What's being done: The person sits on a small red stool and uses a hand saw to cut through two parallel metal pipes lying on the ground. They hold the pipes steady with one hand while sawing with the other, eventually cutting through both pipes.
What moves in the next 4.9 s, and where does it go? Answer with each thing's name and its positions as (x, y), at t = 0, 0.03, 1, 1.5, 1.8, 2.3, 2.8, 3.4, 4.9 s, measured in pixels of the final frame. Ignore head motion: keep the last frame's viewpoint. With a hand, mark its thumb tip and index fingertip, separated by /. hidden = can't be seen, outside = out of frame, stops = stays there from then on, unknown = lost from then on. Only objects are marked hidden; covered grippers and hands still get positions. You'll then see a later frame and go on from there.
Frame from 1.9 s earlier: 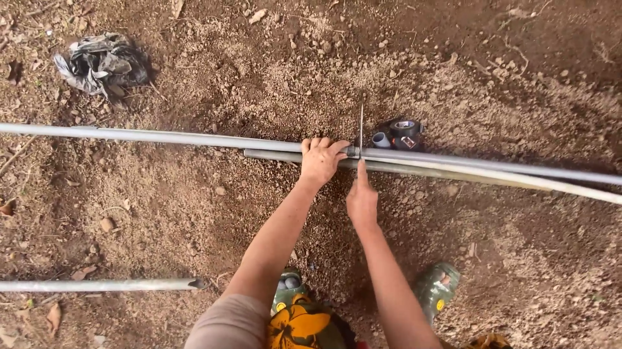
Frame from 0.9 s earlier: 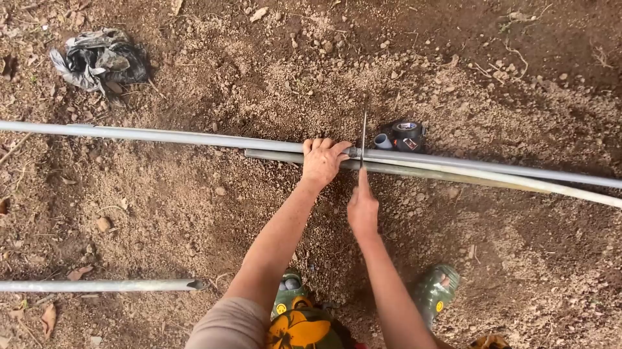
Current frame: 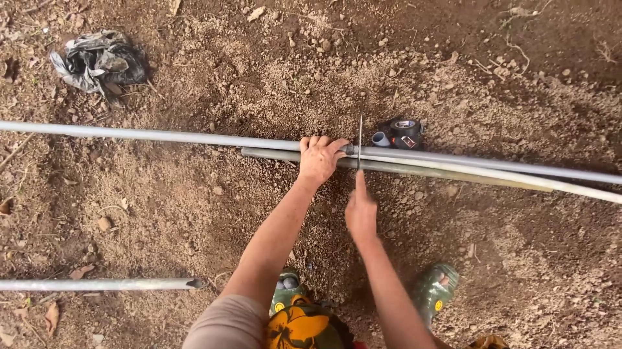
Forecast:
hand saw: (360, 143) (359, 151) (359, 138) (360, 141) (358, 154) (358, 159) stops
right hand: (354, 195)/(358, 169) (353, 203)/(357, 177) (354, 192)/(359, 167) (354, 194)/(359, 169) (354, 206)/(357, 182) (355, 209)/(358, 185) stops

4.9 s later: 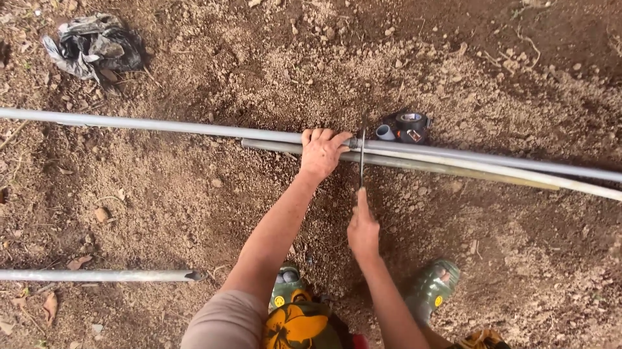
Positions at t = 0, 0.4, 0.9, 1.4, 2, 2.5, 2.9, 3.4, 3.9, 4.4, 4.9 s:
hand saw: (363, 160) (361, 148) (364, 142) (363, 156) (363, 158) (363, 139) (365, 134) (365, 129) (365, 132) stops
right hand: (356, 212)/(361, 187) (355, 205)/(359, 178) (356, 197)/(362, 170) (357, 209)/(369, 186) (357, 211)/(364, 189) (355, 192)/(363, 169) (358, 189)/(364, 164) (357, 186)/(363, 162) (358, 186)/(364, 163) (357, 192)/(361, 169) (358, 192)/(363, 168)

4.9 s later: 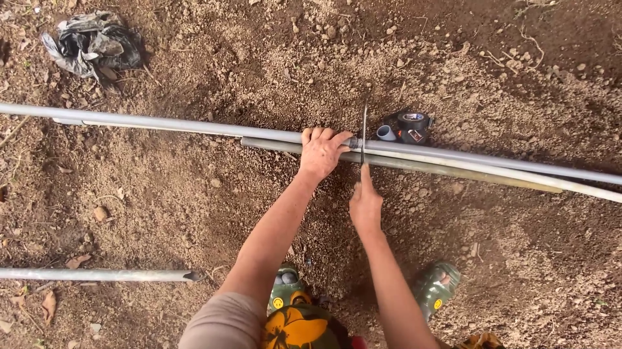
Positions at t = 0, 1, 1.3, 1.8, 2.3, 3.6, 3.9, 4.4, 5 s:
long gray pipe: (294, 137) (293, 137) (294, 136) (294, 137) (294, 136) (293, 133) (292, 137) (281, 172) (298, 219)
hand saw: (364, 135) (362, 153) (364, 145) (364, 141) (363, 137) (360, 167) (370, 180) (410, 259) (438, 276)
left hand: (348, 149)/(349, 133) (348, 148)/(348, 133) (347, 149)/(348, 134) (348, 149)/(348, 133) (348, 148)/(349, 133) (345, 146)/(345, 131) (347, 149)/(346, 135) (379, 187)/(362, 169) (428, 228)/(389, 224)
right hand: (358, 191)/(363, 167) (357, 206)/(360, 184) (355, 199)/(360, 177) (355, 196)/(361, 171) (354, 190)/(362, 166) (355, 224)/(361, 199) (365, 247)/(372, 219) (385, 333)/(402, 311) outside/(423, 334)

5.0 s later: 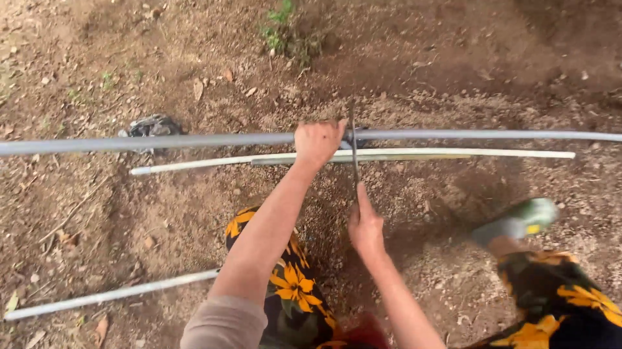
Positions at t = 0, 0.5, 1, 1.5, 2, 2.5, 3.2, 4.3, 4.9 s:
long gray pipe: (287, 138) (292, 144) (291, 150) (292, 143) (291, 132) stops
hand saw: (355, 151) (358, 138) (355, 138) (354, 131) (352, 122) (354, 113) (353, 152) (355, 126) (356, 115)
right hand: (356, 212)/(359, 184) (358, 193)/(362, 167) (357, 196)/(359, 170) (356, 187)/(358, 162) (353, 179)/(355, 154) (353, 170)/(358, 146) (353, 202)/(356, 177) (356, 179)/(359, 155) (355, 170)/(359, 145)

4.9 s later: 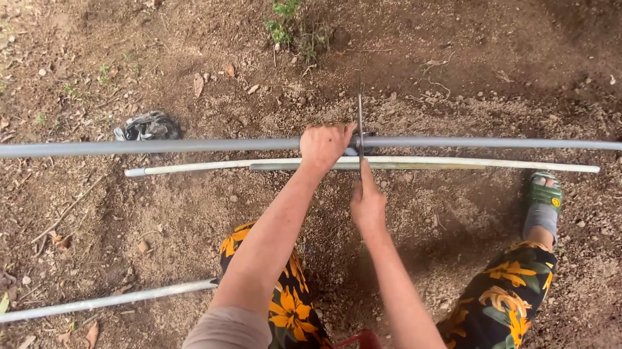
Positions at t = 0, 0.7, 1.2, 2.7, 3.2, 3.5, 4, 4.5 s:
hand saw: (361, 127) (357, 171) (356, 169) (358, 165) (359, 163) (358, 141) (359, 148) (358, 156)
right hand: (358, 189)/(364, 161) (356, 227)/(359, 202) (353, 227)/(358, 201) (355, 221)/(360, 196) (356, 219)/(360, 194) (355, 204)/(360, 176) (355, 209)/(360, 183) (355, 213)/(359, 190)

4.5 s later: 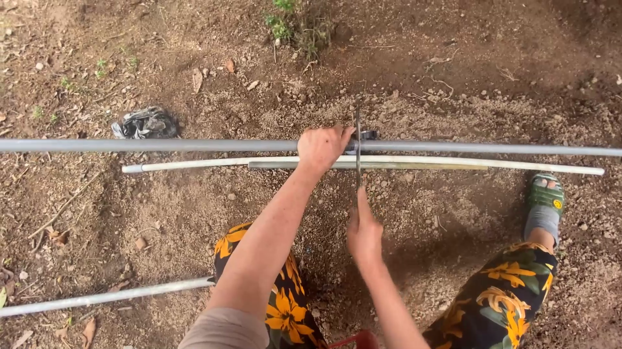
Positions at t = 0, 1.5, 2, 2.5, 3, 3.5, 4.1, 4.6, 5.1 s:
hand saw: (359, 153) (359, 165) (358, 172) (359, 171) (360, 169) (362, 164) (367, 132) (363, 132) (368, 132)
left hand: (349, 132)/(334, 143) (349, 132)/(336, 142) (349, 132)/(336, 143) (351, 131)/(336, 143) (350, 132)/(337, 142) (352, 131)/(338, 142) (357, 140)/(337, 153) (356, 144)/(336, 152) (361, 136)/(341, 150)
right hand: (355, 211)/(359, 187) (356, 220)/(360, 194) (359, 230)/(360, 201) (357, 229)/(360, 201) (358, 227)/(361, 200) (360, 224)/(362, 196) (360, 188)/(376, 163) (359, 191)/(365, 166) (365, 194)/(369, 169)

